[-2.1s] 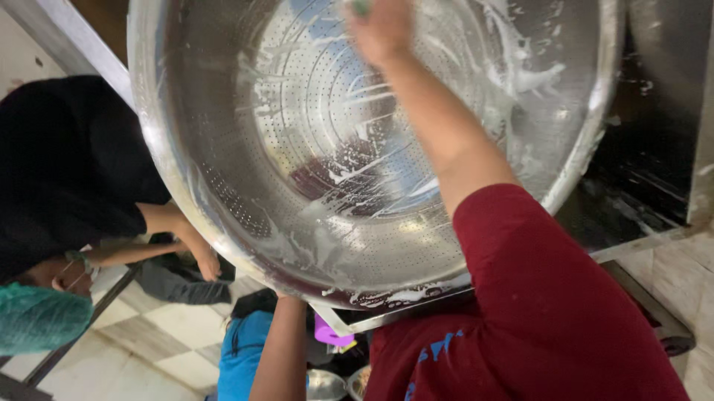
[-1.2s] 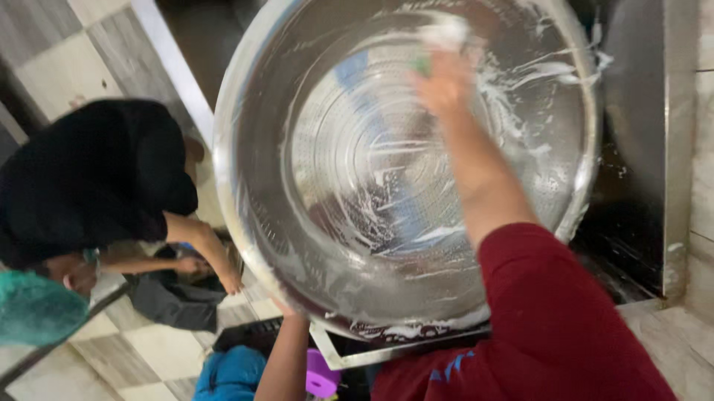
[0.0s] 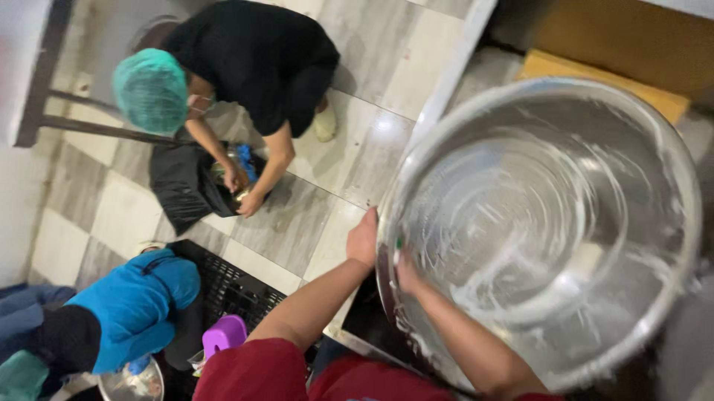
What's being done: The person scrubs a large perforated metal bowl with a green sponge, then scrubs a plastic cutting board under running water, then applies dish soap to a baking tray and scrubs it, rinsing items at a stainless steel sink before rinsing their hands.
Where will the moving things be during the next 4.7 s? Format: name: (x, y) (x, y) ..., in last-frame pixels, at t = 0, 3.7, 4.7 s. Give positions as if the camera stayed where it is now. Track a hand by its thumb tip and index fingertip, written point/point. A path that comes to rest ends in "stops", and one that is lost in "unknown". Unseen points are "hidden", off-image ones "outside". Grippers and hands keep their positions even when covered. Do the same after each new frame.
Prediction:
large perforated metal bowl: (535, 234) hidden outside
green sponge: (399, 245) hidden outside
left hand: (379, 224)/(375, 209) (390, 296)/(400, 299) (399, 290)/(411, 286)

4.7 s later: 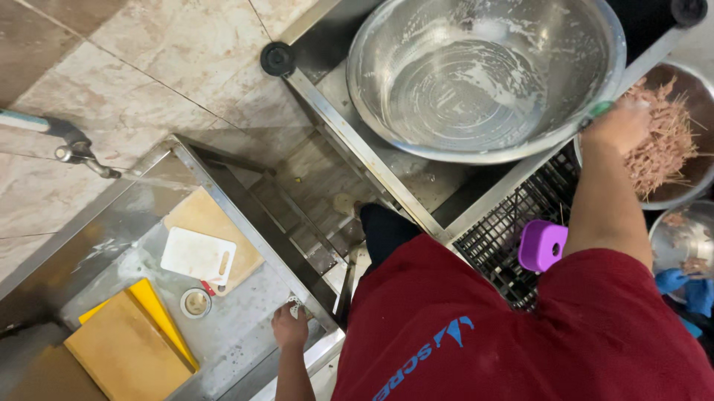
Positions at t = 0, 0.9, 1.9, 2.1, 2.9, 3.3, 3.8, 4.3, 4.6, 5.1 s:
large perforated metal bowl: (485, 72) (499, 64) (436, 87) (436, 87) hidden hidden hidden hidden hidden hidden
green sponge: (598, 111) (587, 128) (354, 133) (279, 149) (218, 171) (223, 170) (214, 164) (214, 168) (203, 168) (186, 135)
beige plastic cutting board: (216, 236) (216, 236) (216, 236) (216, 236) (216, 236) (207, 226) (188, 230) (167, 266) (165, 293) (201, 212)
small white cutting board: (199, 255) (199, 255) (199, 255) (199, 255) (199, 255) (188, 249) (157, 245) (150, 254) (146, 260) (146, 260)
left hand: (302, 305)/(293, 299) (299, 322)/(296, 322) (299, 312)/(292, 315) (291, 321)/(281, 327) (236, 257)/(260, 275) (225, 252)/(219, 263) (166, 260)/(159, 266) (164, 266)/(165, 265) (192, 322)/(191, 315) (217, 291)/(222, 277)
right hand: (601, 114)/(607, 111) (581, 110)/(588, 115) (361, 129)/(355, 119) (274, 145)/(268, 141) (215, 178)/(208, 169) (221, 175)/(215, 167) (213, 170)/(208, 161) (210, 175)/(204, 164) (198, 172)/(193, 158) (189, 134)/(184, 132)

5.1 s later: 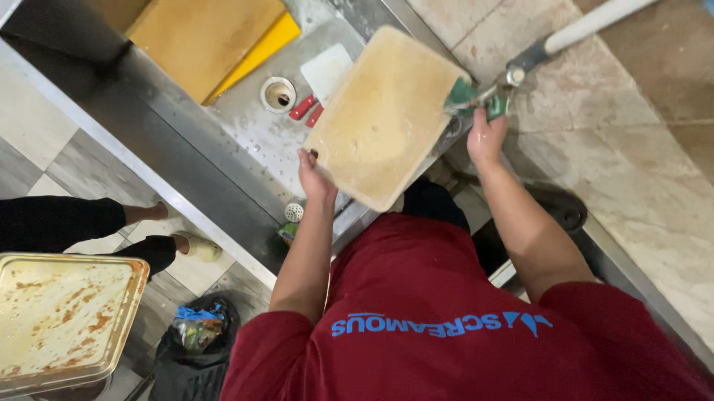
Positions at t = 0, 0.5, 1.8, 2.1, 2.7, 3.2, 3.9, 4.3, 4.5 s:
green sponge: (474, 100) (435, 120) (362, 148) (396, 98) (427, 128) (412, 120) (436, 111) (454, 98) (409, 151)
beige plastic cutting board: (385, 117) (400, 121) (405, 109) (411, 120) (419, 164) (417, 159) (416, 148) (414, 109) (416, 111)
left hand: (298, 142)/(313, 142) (333, 132)/(328, 132) (347, 134)/(343, 151) (352, 139)/(348, 157) (359, 141)/(353, 163) (359, 146)/(347, 153) (325, 135)/(345, 132) (397, 142)/(393, 125) (396, 140)/(384, 122)
right hand: (476, 105)/(477, 96) (422, 142)/(440, 95) (384, 148)/(369, 140) (391, 117)/(388, 85) (440, 138)/(422, 123) (414, 125)/(411, 108) (435, 118)/(441, 101) (444, 104)/(444, 88) (421, 150)/(407, 140)

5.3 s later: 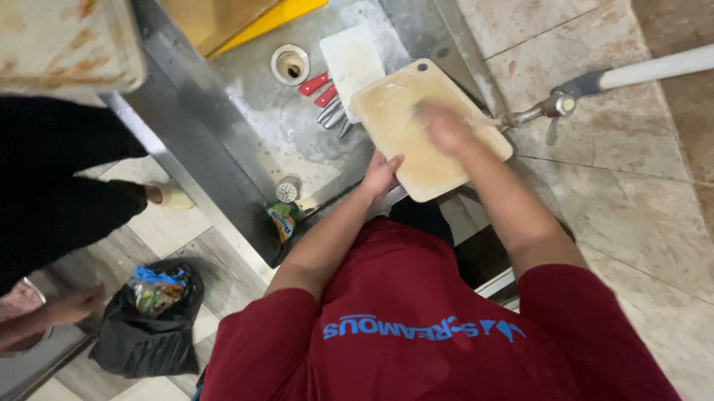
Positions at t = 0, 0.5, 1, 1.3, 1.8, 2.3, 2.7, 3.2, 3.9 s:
green sponge: (424, 114) (426, 137) (425, 130) (425, 125) (413, 118) (404, 142) (404, 135) (374, 121) (439, 63)
beige plastic cutting board: (431, 129) (414, 127) (406, 116) (407, 113) (389, 107) (392, 106) (395, 85) (374, 98) (389, 107)
left hand: (402, 152)/(398, 140) (381, 135)/(386, 137) (285, 98)/(270, 106) (385, 143)/(390, 133) (380, 126)/(385, 115) (367, 115)/(367, 116) (418, 142)/(396, 105) (362, 147)/(358, 138) (365, 166)/(360, 154)
right hand: (425, 126)/(411, 112) (422, 198)/(410, 146) (421, 194)/(412, 136) (423, 181)/(415, 132) (408, 128)/(414, 98) (398, 160)/(400, 128) (398, 140)/(396, 110) (396, 138)/(375, 119) (437, 89)/(445, 75)

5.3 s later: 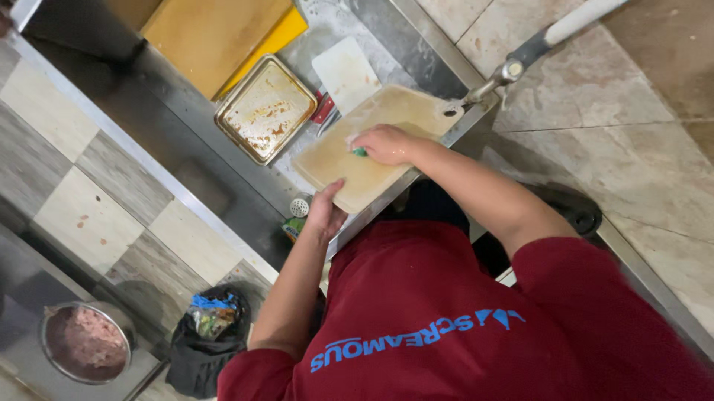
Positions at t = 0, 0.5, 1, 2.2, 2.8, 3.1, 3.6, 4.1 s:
green sponge: (359, 149) (294, 188) (296, 155) (380, 105) (335, 145) (347, 125) (340, 149) (332, 177)
beige plastic cutting board: (377, 147) (367, 139) (334, 139) (342, 158) (352, 153) (351, 167) (349, 186) (369, 181)
left hand: (342, 182)/(348, 172) (344, 193)/(335, 184) (331, 195)/(331, 187) (335, 203)/(338, 198) (350, 201)/(351, 191) (348, 218)/(352, 207) (343, 224)/(346, 213) (350, 212)/(352, 197)
right hand: (367, 148)/(353, 147) (316, 184)/(296, 179) (321, 151)/(298, 141) (382, 115)/(380, 111) (338, 166)/(318, 130) (369, 142)/(343, 121) unknown

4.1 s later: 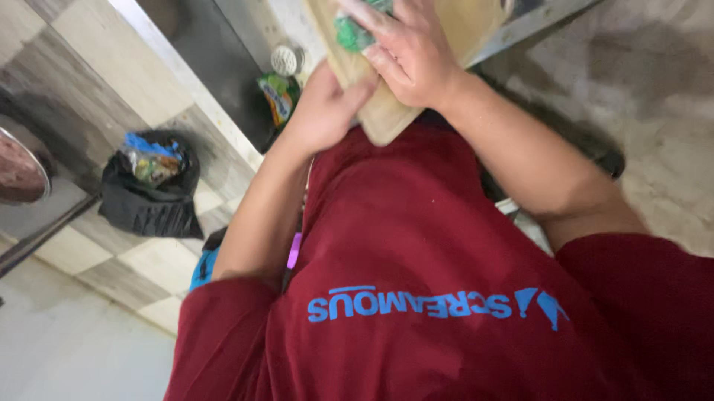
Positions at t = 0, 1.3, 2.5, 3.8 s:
green sponge: (359, 27) (598, 15) outside outside
beige plastic cutting board: (407, 50) outside outside outside
left hand: (369, 87)/(375, 66) outside outside (372, 17)/(370, 1)
right hand: (387, 34)/(377, 3) (565, 3)/outside outside outside

